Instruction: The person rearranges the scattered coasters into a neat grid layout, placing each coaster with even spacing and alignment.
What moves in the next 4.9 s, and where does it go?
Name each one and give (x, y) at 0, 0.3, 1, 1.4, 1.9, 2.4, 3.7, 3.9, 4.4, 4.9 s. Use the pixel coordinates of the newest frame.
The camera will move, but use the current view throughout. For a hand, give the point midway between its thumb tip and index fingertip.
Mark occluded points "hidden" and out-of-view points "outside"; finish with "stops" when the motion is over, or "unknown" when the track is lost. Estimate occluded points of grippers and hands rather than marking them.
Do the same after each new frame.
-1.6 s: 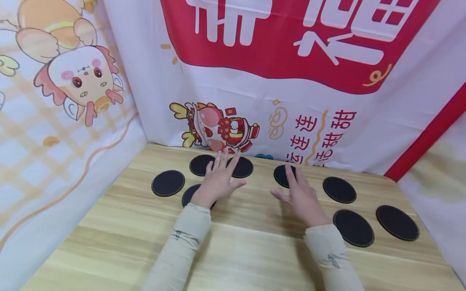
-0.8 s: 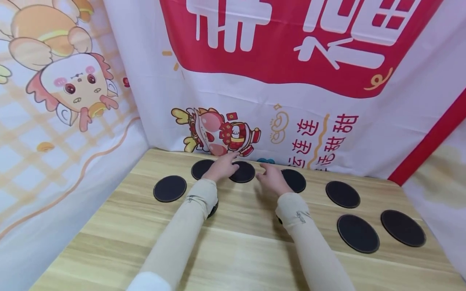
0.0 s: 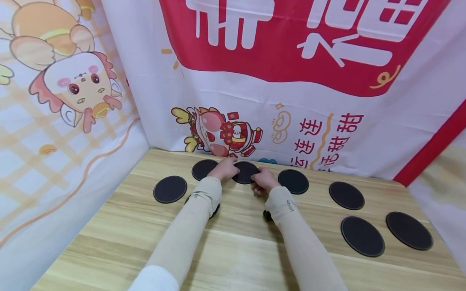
round black coaster: (245, 172) (245, 171) (245, 170) (246, 169) (244, 173) (242, 175) (239, 184) (238, 187) (237, 189) (237, 191)
left hand: (235, 164) (233, 166) (230, 166) (232, 165) (231, 167) (229, 170) (226, 179) (225, 182) (224, 184) (223, 186)
right hand: (249, 174) (251, 170) (252, 168) (254, 168) (252, 171) (250, 174) (248, 183) (247, 184) (245, 187) (245, 188)

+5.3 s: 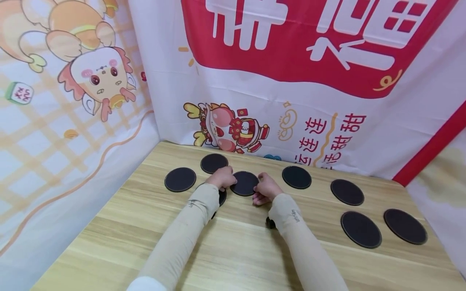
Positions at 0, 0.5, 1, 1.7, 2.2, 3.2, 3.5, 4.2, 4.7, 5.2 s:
round greenish-black coaster: (296, 177) (296, 177) (296, 177) (297, 178) (295, 174) (292, 171) (291, 172) (287, 175) (282, 180) (277, 184)
left hand: (230, 177) (254, 166) (279, 168) (280, 166) (279, 166) (277, 164) (275, 165) (272, 169) (267, 173) (265, 181)
right hand: (253, 180) (282, 171) (305, 175) (304, 179) (301, 176) (300, 170) (299, 170) (294, 173) (289, 177) (285, 181)

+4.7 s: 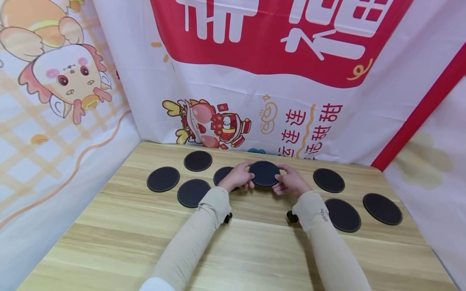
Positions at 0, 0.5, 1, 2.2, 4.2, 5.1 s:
left hand: (250, 168) (248, 175) (247, 177) (245, 175) (325, 205) (323, 201)
right hand: (272, 171) (268, 175) (267, 177) (271, 176) (358, 213) (353, 215)

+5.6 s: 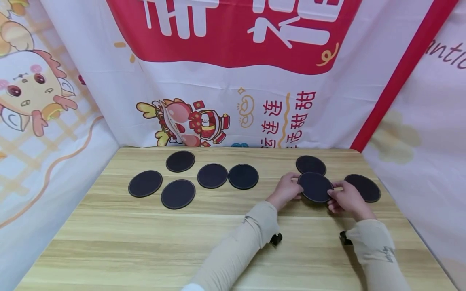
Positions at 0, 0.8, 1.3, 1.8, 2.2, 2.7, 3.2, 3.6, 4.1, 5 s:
round black coaster: (315, 187) (300, 178) (285, 173) (276, 172) stops
left hand: (299, 183) (285, 174) (271, 171) (263, 171) (259, 173) (257, 173) (257, 173) (269, 170) (296, 167) (298, 164)
right hand: (325, 189) (310, 177) (294, 173) (285, 171) (283, 171) (281, 175) (281, 175) (303, 172) (320, 175) (323, 165)

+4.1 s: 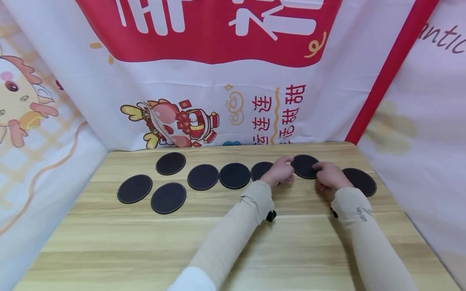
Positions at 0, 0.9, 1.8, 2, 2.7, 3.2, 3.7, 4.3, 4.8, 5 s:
round black coaster: (305, 167) (306, 160) (301, 171) (301, 171) (298, 174) (298, 173) (295, 173) (289, 173) stops
left hand: (289, 165) (290, 162) (287, 170) (286, 173) (288, 175) (287, 175) (285, 175) (281, 175) (280, 174) (274, 172)
right hand: (314, 172) (316, 161) (309, 167) (308, 167) (306, 169) (308, 169) (304, 169) (299, 169) stops

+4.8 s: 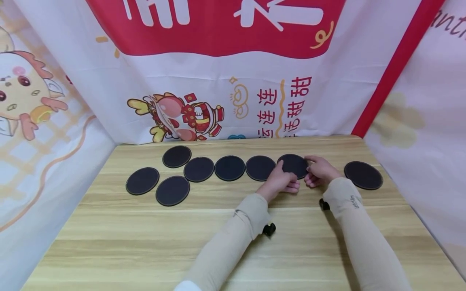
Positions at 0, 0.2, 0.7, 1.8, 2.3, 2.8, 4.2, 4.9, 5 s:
round black coaster: (173, 191) (173, 191) (173, 191) (175, 192) (182, 193) (192, 204) (189, 208) stops
left hand: (285, 168) (278, 165) (221, 164) (158, 187) (162, 193) (175, 201) (177, 204) (138, 188) (136, 190)
right hand: (303, 163) (304, 163) (288, 161) (181, 195) (190, 191) (200, 201) (200, 203) (207, 193) (199, 195)

